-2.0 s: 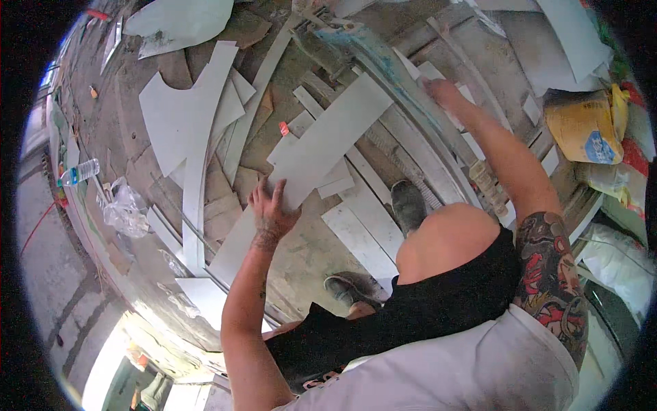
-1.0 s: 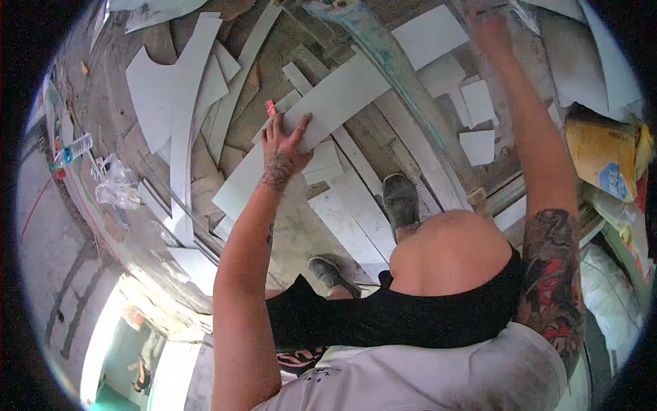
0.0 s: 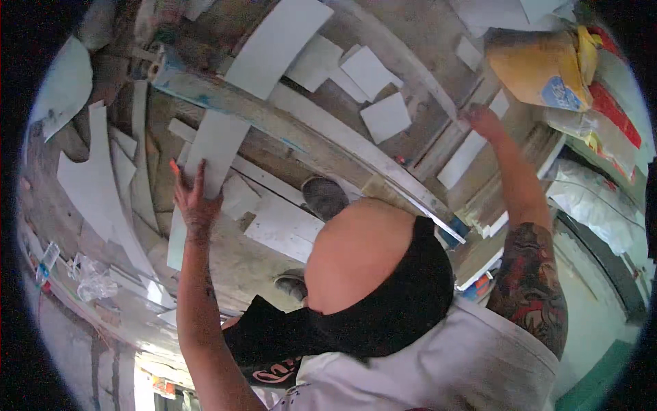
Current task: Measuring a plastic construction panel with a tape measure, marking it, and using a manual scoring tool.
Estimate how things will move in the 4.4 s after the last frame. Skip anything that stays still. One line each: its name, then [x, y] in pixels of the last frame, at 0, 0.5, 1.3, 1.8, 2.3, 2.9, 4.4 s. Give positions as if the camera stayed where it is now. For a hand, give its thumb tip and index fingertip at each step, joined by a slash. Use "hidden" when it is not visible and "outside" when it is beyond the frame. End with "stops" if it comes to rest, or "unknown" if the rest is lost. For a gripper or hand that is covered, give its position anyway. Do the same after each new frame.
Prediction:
long white rectangular panel: [218, 144] [222, 138] [222, 128] [228, 122] [220, 134] [210, 147] [214, 138]
long narrow grey strip: [406, 57] [400, 42] [413, 15] [315, 39] stops
left hand: [216, 191]/[202, 161] [219, 191]/[205, 157] [228, 172]/[211, 139] [232, 167]/[215, 136] [226, 175]/[208, 139] [221, 180]/[192, 163] [227, 175]/[207, 149]
right hand: [467, 113]/[469, 112] [433, 94]/[444, 82] [460, 86]/[462, 79] [361, 27]/[373, 24] [305, 12]/[316, 31] [337, 14]/[337, 16] [320, 28]/[330, 33]

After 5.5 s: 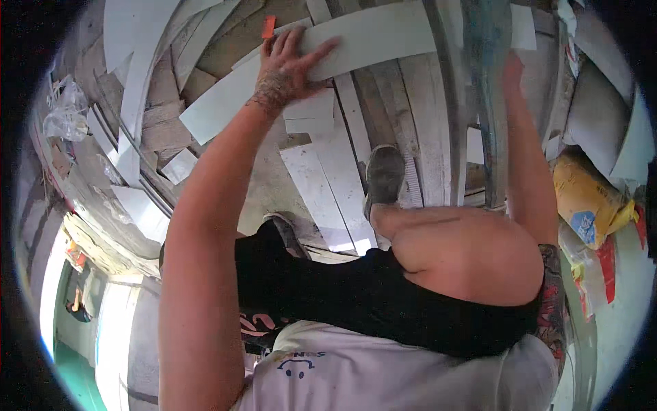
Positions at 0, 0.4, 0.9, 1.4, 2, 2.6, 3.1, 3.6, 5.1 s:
long white rectangular panel: [364, 38] [372, 37] [373, 38] hidden hidden [374, 36] [371, 35] [367, 34] [343, 56]
blue tile cutter lever: [491, 82] [491, 82] [491, 82] [491, 82] [491, 82] [491, 82] [491, 117] [515, 149] [487, 159]
right hand: [494, 44]/[494, 59] [494, 48]/[493, 54] [494, 53]/[491, 51] [492, 50]/[491, 47] [489, 49]/[492, 45] [488, 50]/[496, 43] [490, 205]/[498, 188] [528, 275]/[547, 258] [396, 170]/[403, 158]

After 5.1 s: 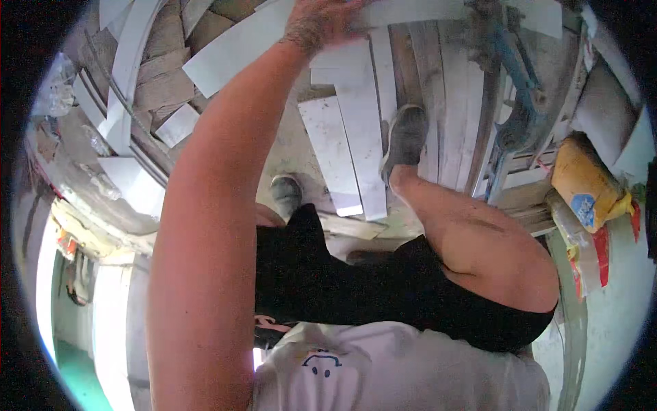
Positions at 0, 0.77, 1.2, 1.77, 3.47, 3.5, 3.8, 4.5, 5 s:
long white rectangular panel: [380, 10] [395, 3] [379, 3] [356, 10] [363, 8] [363, 8] [361, 9] [359, 5] [396, 1]
blue tile cutter lever: [516, 128] [498, 121] [522, 139] [550, 167] [552, 173] [553, 175] [557, 185] [548, 171] [558, 137]
left hand: [368, 34]/outside [369, 27]/outside [367, 31]/outside [371, 19]/outside [374, 17]/outside [370, 17]/outside [371, 15]/outside [371, 20]/outside [384, 31]/outside
right hand: [417, 131]/[423, 120] [393, 125]/[400, 112] [401, 114]/[401, 102] [422, 137]/[415, 128] [402, 148]/[407, 139] [402, 150]/[407, 141] [405, 161]/[412, 152] [413, 151]/[423, 140] [409, 153]/[426, 144]

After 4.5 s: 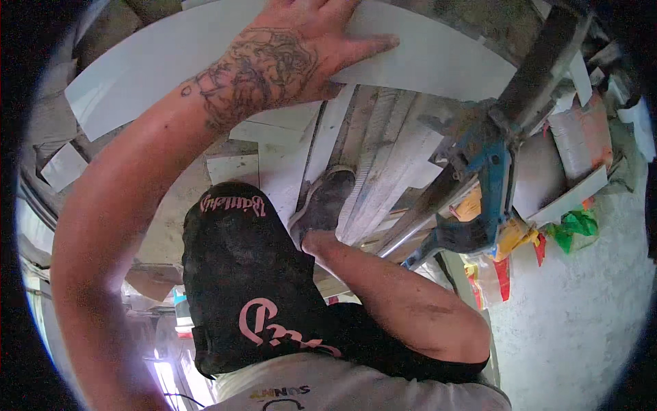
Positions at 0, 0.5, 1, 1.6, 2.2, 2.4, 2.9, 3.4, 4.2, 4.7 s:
long white rectangular panel: [344, 43] [394, 54] [377, 61] [370, 64] [365, 59] [362, 62] [349, 51] [367, 73] [367, 58] [369, 59]
blue tile cutter lever: [467, 234] [490, 218] [542, 171] [549, 164] [547, 156] [544, 151] [550, 168] [550, 186] stops
left hand: [347, 67]/[395, 35] [357, 88]/[412, 40] [339, 85]/[394, 35] [336, 83]/[391, 31] [332, 81]/[389, 26] [336, 81]/[395, 32] [345, 81]/[402, 40] [361, 94]/[423, 66] [343, 79]/[395, 38] [347, 85]/[400, 40]
right hand: [328, 198]/[340, 187] [332, 217]/[350, 204] [459, 298]/[468, 290] [467, 289]/[474, 284] [450, 278]/[459, 270] [450, 278]/[461, 266] [444, 290]/[458, 273] [438, 298]/[449, 286] stops

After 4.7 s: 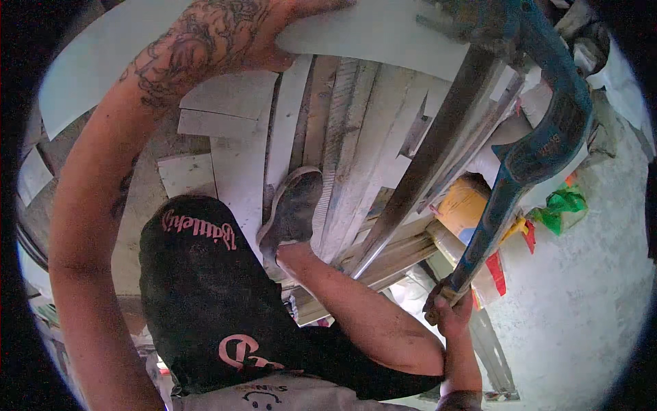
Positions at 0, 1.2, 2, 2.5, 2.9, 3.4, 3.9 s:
long white rectangular panel: [323, 28] [346, 31] [311, 22] [312, 28] [307, 29] [333, 26] [338, 35]
blue tile cutter lever: [536, 157] [478, 172] [460, 224] [455, 241] [457, 246] [467, 218] [476, 195]
left hand: [302, 61]/[354, 4] [294, 63]/[357, 3] [307, 52]/outside [283, 73]/[362, 17] [292, 69]/[365, 14] [331, 58]/[397, 1] [299, 63]/[357, 1]
right hand: [434, 298]/[447, 283] [433, 319]/[447, 301] [270, 194]/[261, 190] [299, 202]/[298, 196] [305, 202]/[297, 195] [305, 199]/[301, 185] [301, 187]/[309, 171]

